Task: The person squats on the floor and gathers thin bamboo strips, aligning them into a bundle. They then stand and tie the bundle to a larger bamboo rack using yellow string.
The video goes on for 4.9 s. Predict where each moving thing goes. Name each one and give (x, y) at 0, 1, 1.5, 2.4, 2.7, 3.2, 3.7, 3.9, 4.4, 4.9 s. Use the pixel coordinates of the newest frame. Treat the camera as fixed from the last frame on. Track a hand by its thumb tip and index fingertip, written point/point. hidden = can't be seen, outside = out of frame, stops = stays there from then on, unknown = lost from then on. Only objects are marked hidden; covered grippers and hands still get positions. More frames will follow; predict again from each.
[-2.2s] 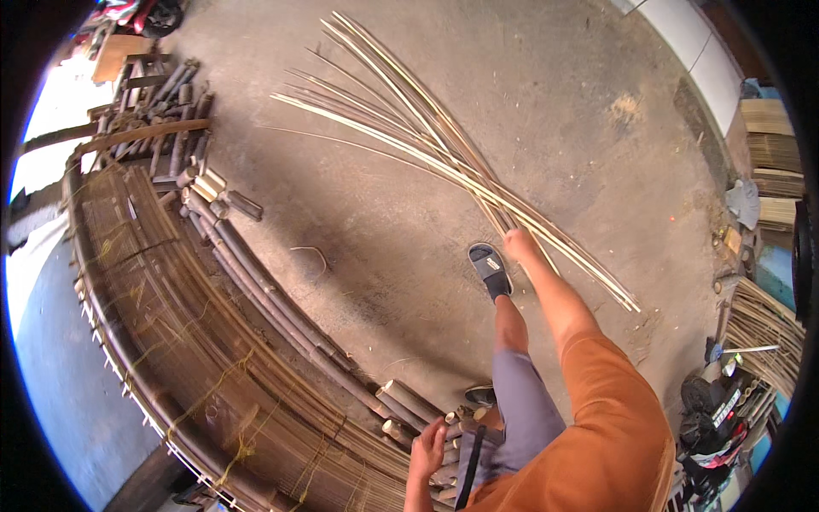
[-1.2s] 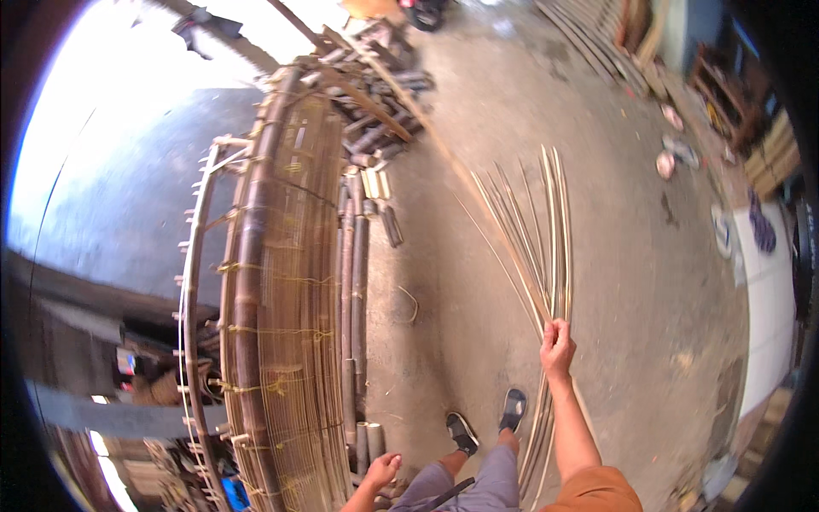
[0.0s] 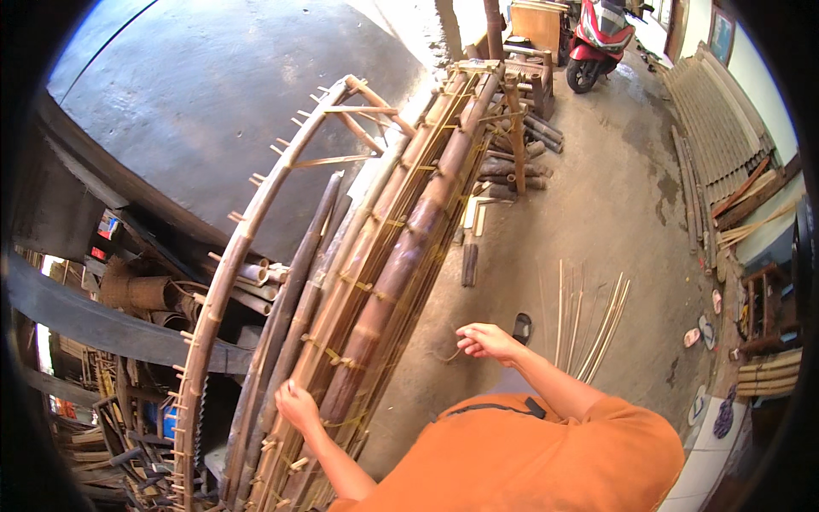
thin bamboo strip: (330, 314) (423, 176) (432, 198) (406, 246) stops
yellow string: (438, 125) (438, 125) (456, 127) (457, 106) (453, 98) stops
yellow string: (458, 93) (458, 93) (458, 93) (458, 93) (476, 99) (462, 91) (486, 92) (479, 84) (471, 76) (471, 76)
yellow string: hidden hidden (442, 120) (442, 120) (442, 120) (442, 120) (442, 120) (442, 120) (441, 127) (423, 137)
left hand: (293, 381)/(291, 380) (445, 112)/(444, 115) (463, 109)/(456, 110) (414, 90)/(419, 93) (450, 89)/(450, 96) (472, 89)/(470, 93) (464, 73)/(466, 78) (433, 75)/(433, 81) (409, 131)/(409, 140) (437, 141)/(437, 147)
right hand: (467, 331)/(459, 334) (538, 144)/(532, 150) (487, 89)/(484, 91) (490, 108)/(498, 110) (505, 92)/(500, 95) (443, 80)/(446, 86) (503, 85)/(512, 89) (522, 58)/(530, 66) (475, 145)/(473, 157) (404, 122)/(408, 131)

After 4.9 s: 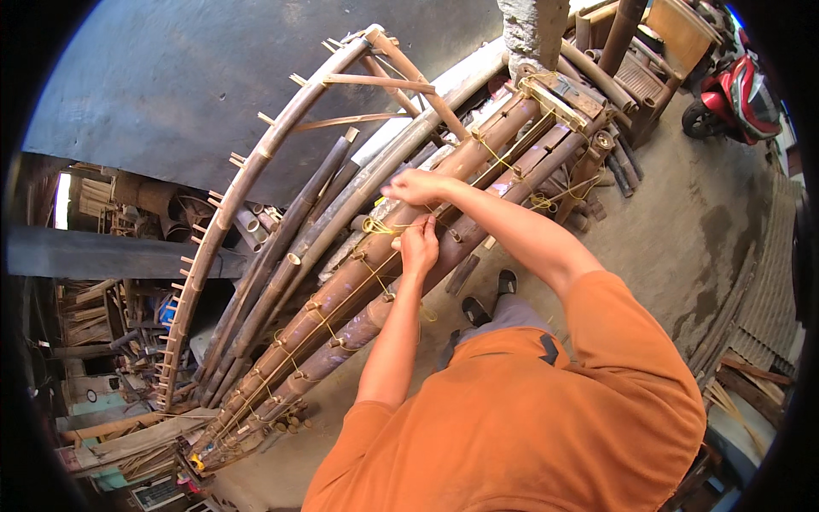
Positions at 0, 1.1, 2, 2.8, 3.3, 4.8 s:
yellow string: (403, 227) (458, 193) stops
yellow string: (375, 275) (317, 294) (401, 257) (423, 231) stops
yellow string: (326, 324) (326, 324) hidden (318, 330) (336, 323) (308, 342)
left hand: (432, 220)/(433, 219) (376, 273)/(375, 265) (339, 228)/(342, 228) (329, 315)/(333, 313) (311, 272)/(316, 270) (239, 300)/(248, 299)
right hand: (385, 194)/(395, 196) (312, 307)/(322, 307) (377, 369)/(370, 359) (312, 367)/(331, 366) (337, 389)/(336, 381) (438, 394)/(427, 397)

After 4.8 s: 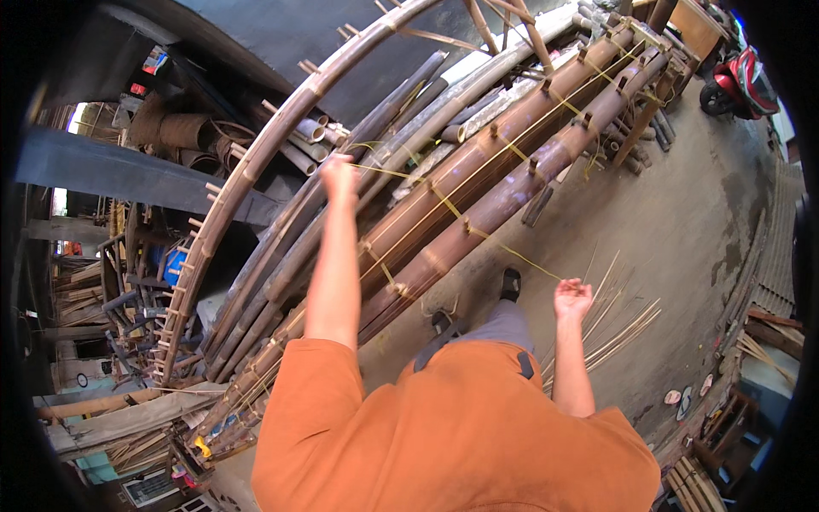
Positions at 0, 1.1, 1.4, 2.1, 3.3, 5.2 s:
yellow string: (384, 269) (394, 271) (392, 264) (393, 252) stops
yellow string: (347, 309) (347, 309) (350, 302) (362, 282) (332, 311) (332, 311)
yellow string: hidden hidden hidden (262, 378) (262, 378) (231, 384)
left hand: (342, 157)/(352, 161) (376, 253)/(381, 255) (357, 207)/(359, 212) (342, 300)/(343, 293) (310, 344)/(306, 332) (265, 371)/(270, 366)
right hand: (583, 281)/(576, 283) (401, 328)/(419, 332) (407, 335)/(414, 330) (294, 296)/(314, 277) (294, 363)/(289, 367) (230, 371)/(246, 374)

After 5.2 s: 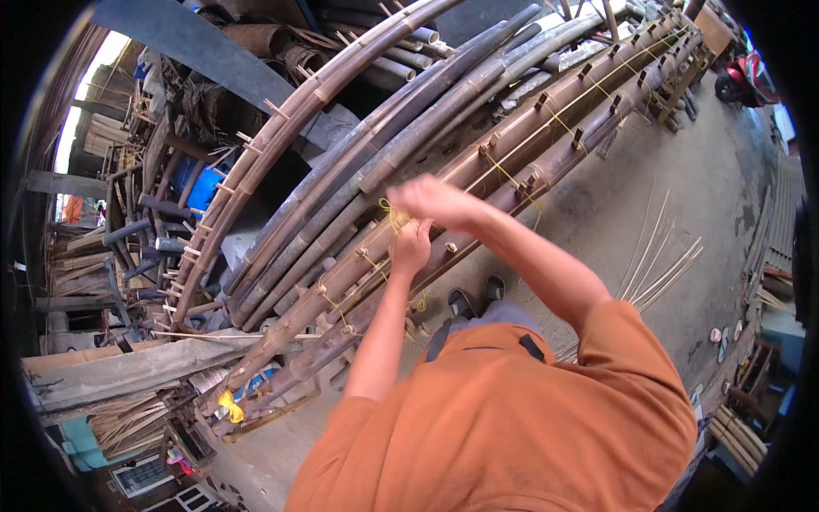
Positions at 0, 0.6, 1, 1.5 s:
yellow string: (397, 215) (436, 226) (429, 228) (429, 228)
yellow string: (376, 266) (387, 260) (394, 255) (343, 256)
left hand: (426, 222)/(426, 222) (401, 167)/(397, 166) (393, 277)/(389, 262) (381, 266)/(382, 265)
right hand: (392, 199)/(404, 217) (422, 312)/(425, 298) (398, 265)/(391, 274) (340, 256)/(359, 275)

